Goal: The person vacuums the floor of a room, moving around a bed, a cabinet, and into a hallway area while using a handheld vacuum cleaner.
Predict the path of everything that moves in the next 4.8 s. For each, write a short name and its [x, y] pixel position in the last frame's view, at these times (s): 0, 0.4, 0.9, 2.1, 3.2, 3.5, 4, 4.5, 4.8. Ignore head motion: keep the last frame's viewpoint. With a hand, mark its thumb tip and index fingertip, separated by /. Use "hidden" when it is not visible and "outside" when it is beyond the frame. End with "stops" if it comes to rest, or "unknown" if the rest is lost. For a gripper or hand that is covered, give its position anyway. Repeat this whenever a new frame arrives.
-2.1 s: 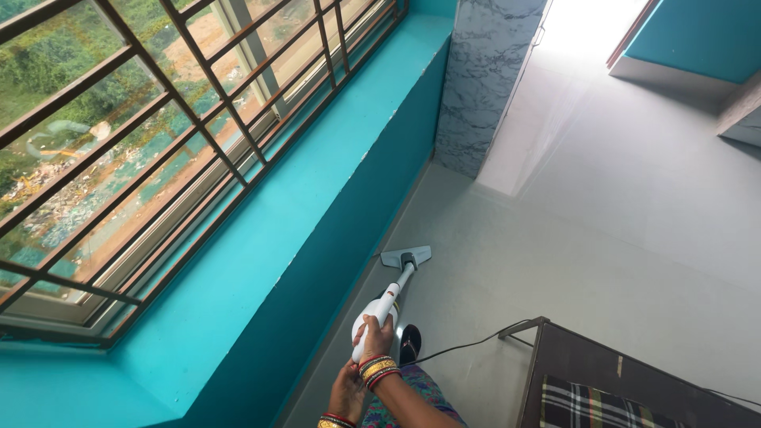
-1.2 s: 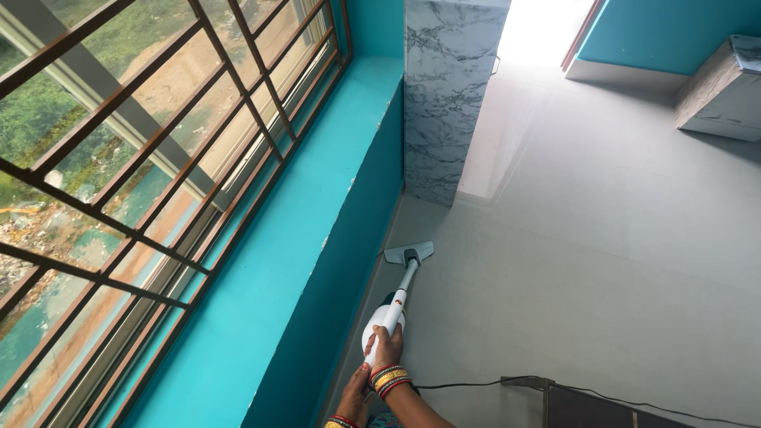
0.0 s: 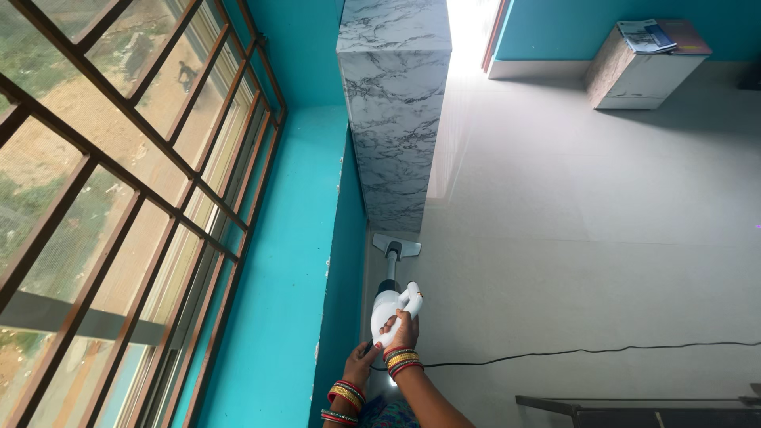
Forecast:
white corded stick vacuum cleaner: [388, 304] [385, 286] [405, 295] [516, 398] [579, 384] [561, 335] [541, 284] [543, 244] [554, 224]
left hand: [379, 342]/[365, 342] [374, 321]/[362, 316] [393, 331]/[384, 326] outside outside [573, 378]/[567, 395] [548, 325]/[541, 341] [555, 284]/[551, 300] [569, 257]/[567, 273]
right hand: [399, 310]/[400, 305] [398, 282]/[398, 282] [426, 297]/[425, 297] [558, 415]/[553, 415] [619, 403]/[608, 397] [596, 349]/[589, 347] [573, 286]/[566, 287] [569, 242]/[563, 243] [582, 219]/[576, 221]

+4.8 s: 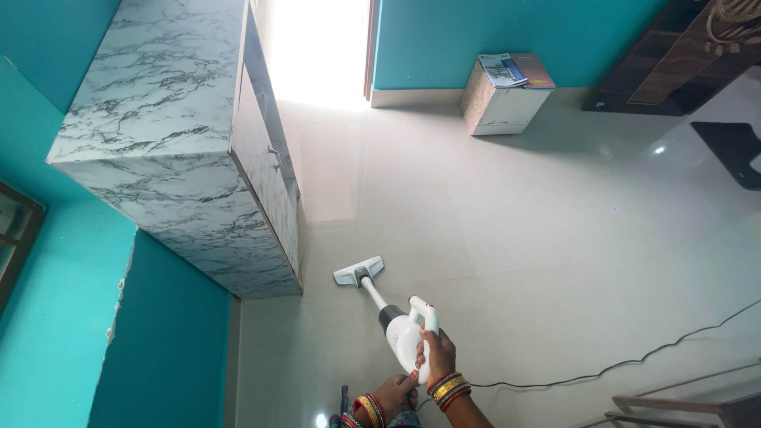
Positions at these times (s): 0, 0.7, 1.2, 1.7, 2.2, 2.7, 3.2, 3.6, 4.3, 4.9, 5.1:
white corded stick vacuum cleaner: [401, 329] [432, 312] [485, 341] [499, 319] [470, 262] [426, 200] [382, 177] [359, 182] [365, 158] [444, 151] [462, 151]
left hand: [419, 369]/[420, 383] [442, 348]/[435, 362] [528, 385]/[505, 404] [527, 356]/[521, 375] [496, 296]/[497, 310] [458, 223]/[467, 231] [415, 198]/[429, 202] [384, 201]/[396, 210] [368, 159]/[354, 176] [464, 143]/[445, 163] [485, 143]/[466, 164]
right hand: [423, 330]/[420, 328] [464, 313]/[461, 317] [537, 334]/[530, 334] [540, 313]/[533, 310] [498, 254]/[492, 252] [441, 188]/[436, 190] [390, 170]/[383, 171] [366, 164]/[364, 167] [392, 150]/[387, 155] [485, 155]/[477, 159] [506, 158]/[498, 160]

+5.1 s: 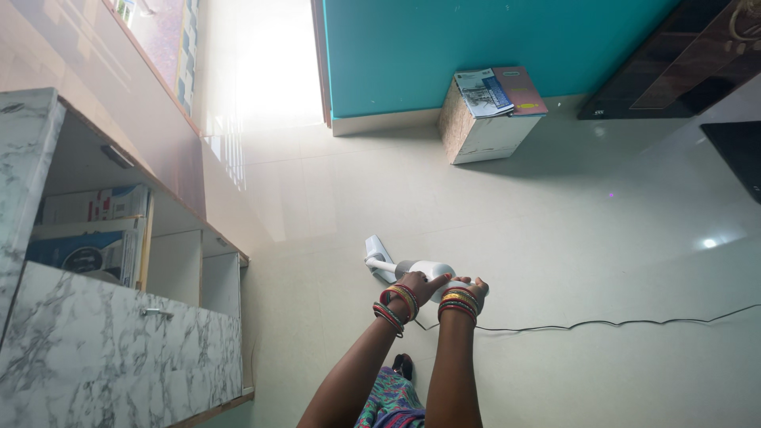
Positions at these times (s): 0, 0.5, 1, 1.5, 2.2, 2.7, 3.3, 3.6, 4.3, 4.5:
white corded stick vacuum cleaner: [421, 273] [456, 263] [473, 254] [455, 232] [380, 212] [326, 197] [275, 191] [257, 194] [225, 166] [222, 157]
left hand: [449, 276]/[427, 293] [498, 268]/[469, 282] [506, 265]/[483, 281] [467, 257]/[480, 265] [402, 237]/[418, 232] [353, 217]/[369, 213] [310, 212]/[325, 210] [289, 215]/[306, 215] [239, 188]/[256, 193] [233, 182]/[249, 187]
right hand: [480, 281]/[469, 284] [519, 275]/[513, 280] [527, 249]/[519, 251] [464, 219]/[461, 219] [377, 208]/[372, 207] [322, 194]/[319, 193] [273, 183]/[272, 185] [257, 178]/[255, 181] [226, 143]/[226, 149] [218, 134]/[219, 140]

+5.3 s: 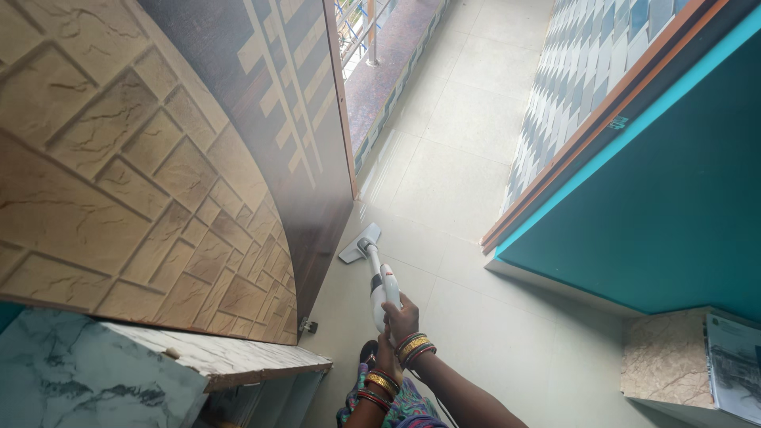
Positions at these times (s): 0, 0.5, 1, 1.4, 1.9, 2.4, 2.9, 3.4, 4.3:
white corded stick vacuum cleaner: [383, 295] [373, 243] [377, 228] [402, 243] [443, 279] [478, 303] [499, 313] [515, 327] [508, 380]
left hand: [381, 325]/[398, 322] [364, 272]/[379, 272] [369, 249]/[380, 258] [398, 262]/[402, 280] [444, 300]/[446, 316] [482, 319]/[479, 334] [506, 333]/[497, 347] [520, 348]/[515, 356] [520, 416]/[510, 421]
right hand: [387, 302]/[387, 293] [371, 247]/[375, 239] [382, 228]/[382, 228] [417, 241]/[415, 242] [469, 281]/[466, 284] [511, 308]/[507, 310] [535, 327]/[531, 328] [556, 343]/[552, 345] [556, 400]/[553, 403]

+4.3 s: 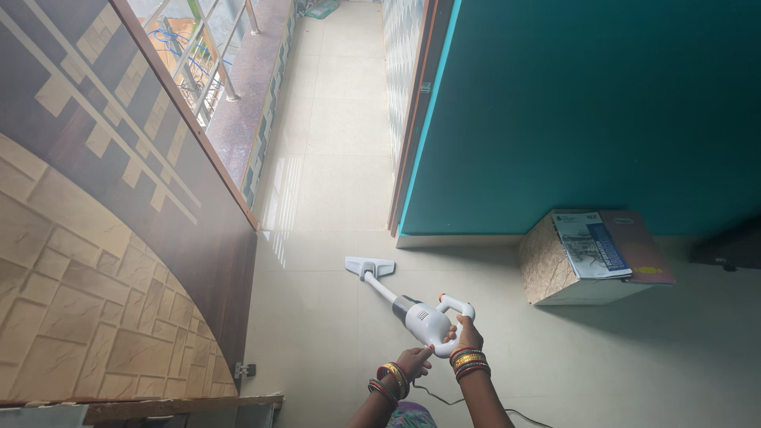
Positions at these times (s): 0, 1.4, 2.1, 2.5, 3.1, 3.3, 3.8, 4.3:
white corded stick vacuum cleaner: [421, 319] outside outside outside [513, 404] [492, 377] [464, 328] [461, 299]
left hand: [437, 342]/[435, 352] outside outside outside outside [504, 425]/outside [465, 367]/[472, 376] [465, 334]/[457, 330]
right hand: [459, 316]/[459, 320] outside outside outside [555, 416]/[550, 416] [529, 385]/[525, 388] [495, 331]/[493, 335] [486, 296]/[482, 299]

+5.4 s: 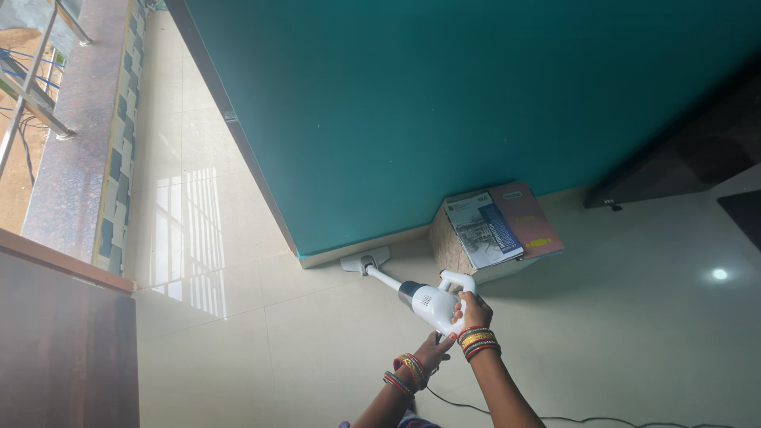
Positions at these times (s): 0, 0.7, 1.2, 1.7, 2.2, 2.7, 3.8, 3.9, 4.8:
white corded stick vacuum cleaner: [428, 302] [458, 296] [472, 313] [460, 346] [457, 421] outside outside outside outside
left hand: [455, 334]/[447, 334] [495, 326]/[479, 326] [507, 350]/[491, 350] [487, 388]/[472, 391] outside outside outside outside outside
right hand: [462, 292]/[461, 295] [500, 288]/[498, 289] [517, 314]/[515, 314] [500, 344]/[498, 346] [500, 425]/[499, 427] outside outside outside outside

